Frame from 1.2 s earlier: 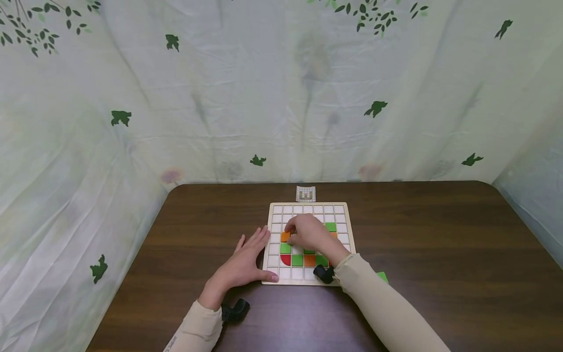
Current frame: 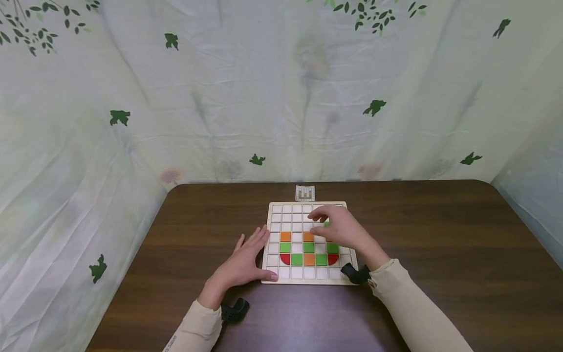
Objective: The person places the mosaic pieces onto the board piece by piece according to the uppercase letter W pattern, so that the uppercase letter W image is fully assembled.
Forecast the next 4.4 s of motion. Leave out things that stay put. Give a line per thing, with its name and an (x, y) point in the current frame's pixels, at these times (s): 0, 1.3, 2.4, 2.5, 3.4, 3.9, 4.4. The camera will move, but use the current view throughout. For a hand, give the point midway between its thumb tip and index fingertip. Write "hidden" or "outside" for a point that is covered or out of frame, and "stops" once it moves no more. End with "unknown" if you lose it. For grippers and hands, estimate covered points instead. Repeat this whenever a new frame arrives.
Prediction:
green square mosaic tile: (380, 277) (380, 277) (380, 277) (380, 277) (378, 274) (375, 267) (368, 260)
right hand: (301, 225) (357, 252) (369, 277) (369, 278) (369, 276) (367, 269) (360, 262)

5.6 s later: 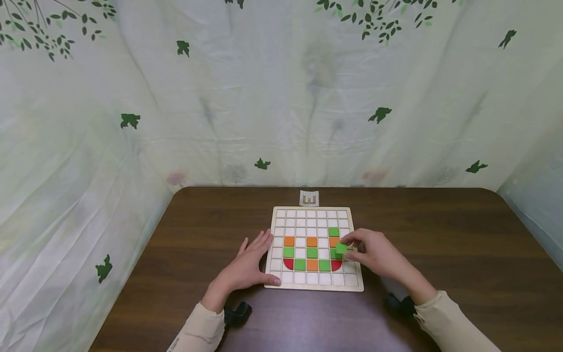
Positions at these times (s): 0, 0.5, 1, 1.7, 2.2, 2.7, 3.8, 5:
green square mosaic tile: (341, 249) (330, 244) (320, 239) (306, 232) (297, 230) (292, 229) stops
right hand: (335, 250) (323, 246) (311, 242) (298, 234) (290, 231) (284, 229) (281, 230) unknown

